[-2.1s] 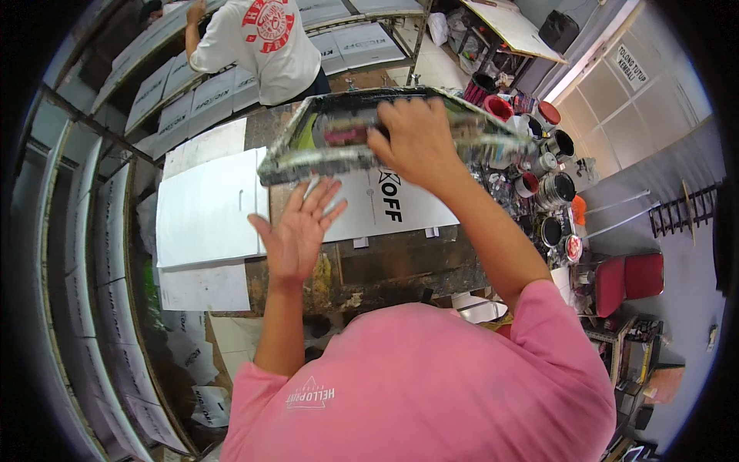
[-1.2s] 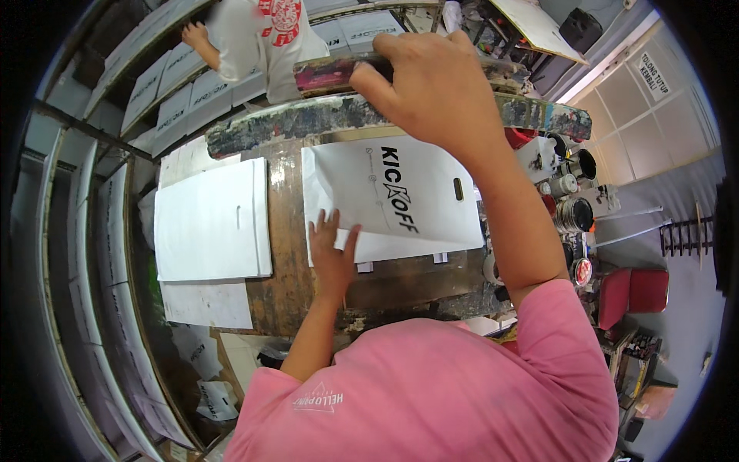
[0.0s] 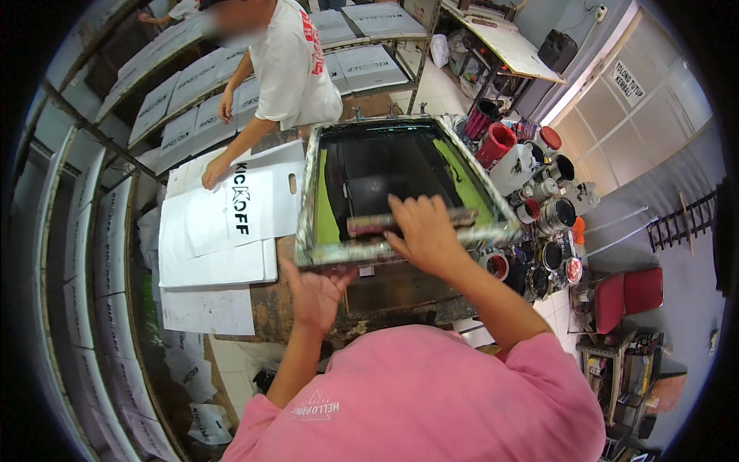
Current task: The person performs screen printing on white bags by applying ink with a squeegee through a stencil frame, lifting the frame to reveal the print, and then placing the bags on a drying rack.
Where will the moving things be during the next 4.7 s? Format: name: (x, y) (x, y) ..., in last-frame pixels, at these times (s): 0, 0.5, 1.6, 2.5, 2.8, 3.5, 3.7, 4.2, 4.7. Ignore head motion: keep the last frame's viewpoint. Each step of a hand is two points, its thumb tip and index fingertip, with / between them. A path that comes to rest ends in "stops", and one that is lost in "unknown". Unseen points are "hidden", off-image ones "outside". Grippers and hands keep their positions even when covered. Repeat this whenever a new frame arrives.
ink-stained screen printing frame: (398, 182) (390, 202) (392, 201) (400, 139) (401, 123) (400, 132) (397, 137) (402, 140) (403, 139)
wooden squeegee: (412, 221) (398, 265) (389, 228) (405, 118) (407, 97) (406, 107) (404, 113) stops
white plastic bag: (397, 250) (397, 250) (397, 250) (397, 250) (389, 209) (318, 222) (299, 233) stops
left hand: (275, 259)/(325, 241) (312, 285)/(339, 298) (300, 290)/(335, 295) (371, 280)/(339, 258) (374, 261)/(343, 240) (271, 238)/(250, 231) (242, 331)/(323, 233) outside outside
right hand: (389, 234)/(393, 203) (386, 279)/(384, 259) (375, 245)/(378, 229) (373, 121)/(391, 116) (374, 96)/(392, 94) (376, 109)/(395, 105) (373, 116)/(393, 110) stops

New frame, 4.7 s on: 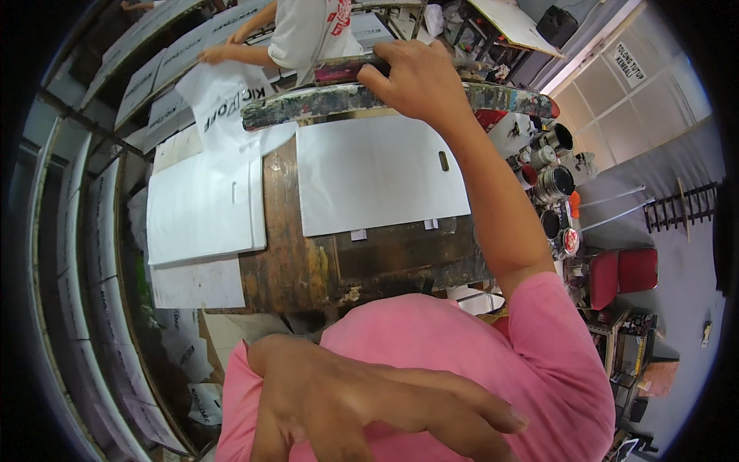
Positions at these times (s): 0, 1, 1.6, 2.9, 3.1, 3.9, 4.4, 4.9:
ink-stained screen printing frame: (396, 95) (388, 136) (380, 167) (376, 151) (391, 123) (386, 67) (394, 86) (390, 124)
wooden squeegee: (398, 67) (404, 157) (389, 224) (397, 191) (387, 117) (386, 31) (386, 57) (391, 131)
white plastic bag: (379, 176) (379, 176) (379, 176) (379, 176) (379, 176) (376, 142) (297, 197) outside
left hand: outside (247, 224)/(304, 199) (301, 253)/(334, 262) (277, 236)/(328, 221) (286, 204)/(322, 176) (354, 202)/(332, 187) (214, 234)/(218, 232) (278, 223)/(316, 192)
right hand: (369, 71)/(388, 65) (374, 169)/(387, 123) (379, 239)/(374, 216) (381, 201)/(388, 182) (369, 127)/(383, 113) (352, 35)/(370, 30) (356, 61)/(375, 55) (365, 145)/(377, 99)

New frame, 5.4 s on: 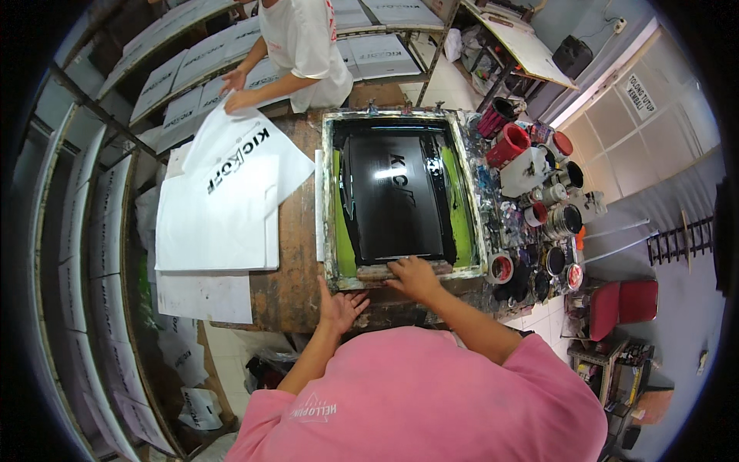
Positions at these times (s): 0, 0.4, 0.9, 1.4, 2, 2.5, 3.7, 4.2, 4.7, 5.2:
ink-stained screen printing frame: (398, 196) (395, 196) (395, 196) (408, 179) (425, 137) (418, 110) (407, 185) (398, 191) stops
wooden squeegee: (403, 270) (387, 195) (381, 146) (418, 240) (432, 125) (429, 74) (418, 247) (400, 242) (382, 139) (406, 226)
white plastic bag: (427, 201) (427, 201) (427, 201) (427, 201) (427, 201) (408, 172) (334, 36) stops
left hand: (315, 274)/(353, 281) (318, 279)/(348, 294) (316, 282)/(344, 289) (300, 269)/(347, 263) (371, 267)/(341, 244) (372, 235)/(351, 216) (314, 265)/(355, 260) (322, 278)/(352, 287) (323, 284)/(350, 288) (321, 278)/(355, 276)
right hand: (388, 284)/(390, 266) (375, 209)/(374, 190) (364, 156)/(372, 147) (396, 248)/(405, 229) (399, 129)/(419, 120) (398, 76)/(417, 73) (398, 258)/(401, 236) (386, 257)/(386, 235) (362, 147)/(370, 141) (384, 232)/(397, 219)

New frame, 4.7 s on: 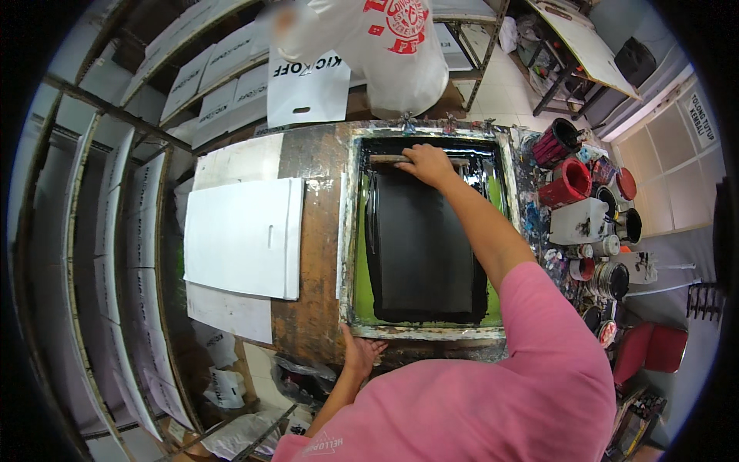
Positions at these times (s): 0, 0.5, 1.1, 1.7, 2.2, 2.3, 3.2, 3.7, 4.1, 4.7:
ink-stained screen printing frame: (427, 229) (427, 229) (440, 223) (450, 183) (450, 186) (454, 188) (434, 232) stops
wooden squeegee: (419, 161) (432, 277) (450, 269) (462, 172) (455, 192) (455, 196) (439, 311) (428, 275) (415, 174) (428, 274)
white plastic bag: hidden hidden (400, 330) (421, 268) (359, 261) (344, 260) (262, 119) (262, 119) (262, 119) hidden
left hand: (340, 321)/(372, 319) (334, 324)/(374, 316) (387, 302)/(359, 272) (392, 290)/(368, 268) (290, 288)/(279, 279) (274, 288)/(265, 280) (327, 315)/(372, 307) (340, 311)/(372, 314) (336, 316)/(368, 316) (331, 320)/(372, 313)
right hand: (395, 171)/(406, 161) (406, 283)/(423, 267) (410, 270)/(436, 256) (404, 177)/(443, 161) (409, 193)/(440, 170) (406, 198)/(435, 173) (422, 321)/(426, 302) (414, 288)/(414, 268) (398, 183)/(405, 171) (405, 282)/(419, 266)

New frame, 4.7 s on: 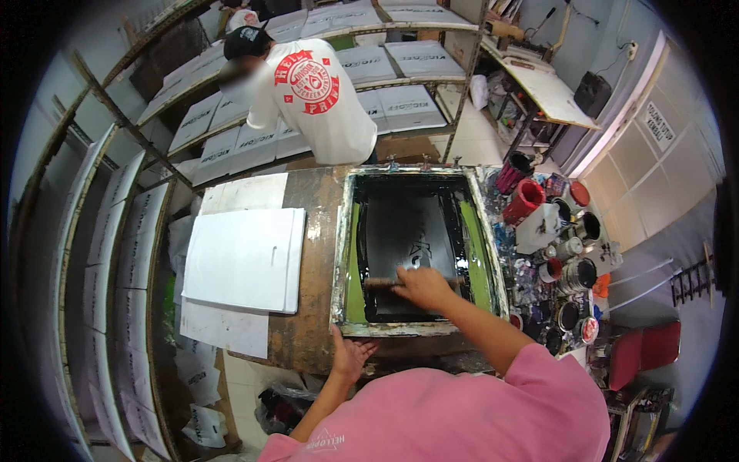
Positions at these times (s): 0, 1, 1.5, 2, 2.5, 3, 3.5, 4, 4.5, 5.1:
ink-stained screen printing frame: (416, 248) (422, 209) (428, 200) (422, 204) (422, 222) (418, 249) (411, 254) (411, 254) (411, 254) (424, 245)
wooden squeegee: (413, 282) (429, 202) (431, 174) (428, 194) (431, 236) (422, 309) (411, 308) (401, 199) (409, 234) (432, 277)
white plastic bag: (440, 275) (440, 275) (412, 256) (346, 272) (230, 166) (230, 166) (230, 166) (230, 166) hidden hidden
left hand: (329, 324)/(364, 325) (387, 322)/(356, 302) (393, 297)/(370, 274) (297, 306)/(278, 300) (320, 281)/(345, 266) (319, 313)/(358, 311) (332, 325)/(362, 332) (327, 329)/(358, 336) (322, 330)/(357, 332) (285, 304)/(346, 297)
right hand: (394, 290)/(405, 276) (399, 208)/(419, 197) (397, 178)/(419, 169) (399, 199)/(421, 192) (400, 244)/(418, 231) (406, 319)/(410, 297) (401, 316)/(400, 300) (387, 205)/(393, 199) (394, 242)/(401, 232) (413, 283)/(426, 266)

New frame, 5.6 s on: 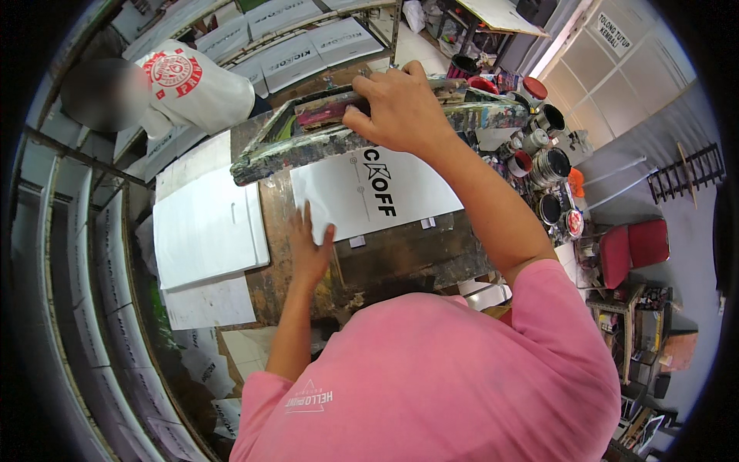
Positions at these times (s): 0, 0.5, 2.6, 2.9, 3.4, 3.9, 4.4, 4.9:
ink-stained screen printing frame: (375, 125) (370, 104) (372, 168) (372, 168) (372, 168) (375, 127) (369, 108) (364, 83)
wooden squeegee: (379, 106) (373, 71) (364, 165) (351, 118) (369, 177) (378, 130) (368, 87) (360, 54)
white plastic bag: (375, 191) (372, 165) (184, 87) (184, 87) hidden hidden hidden hidden
white plastic bag: hidden hidden hidden hidden hidden (367, 192) (367, 192) (364, 152)
left hand: (328, 228)/(306, 202) (358, 242)/(323, 227) (306, 267)/(342, 280) (304, 269)/(337, 273) (295, 266)/(339, 260) (259, 223)/(308, 193) (356, 249)/(323, 234) (324, 211)/(301, 204)
right hand: (350, 111)/(368, 95) (345, 77)/(362, 66) (355, 180)/(351, 160) (335, 127)/(343, 120) (354, 189)/(360, 174) (351, 147)/(367, 132) (336, 99)/(357, 84) (325, 62)/(349, 53)

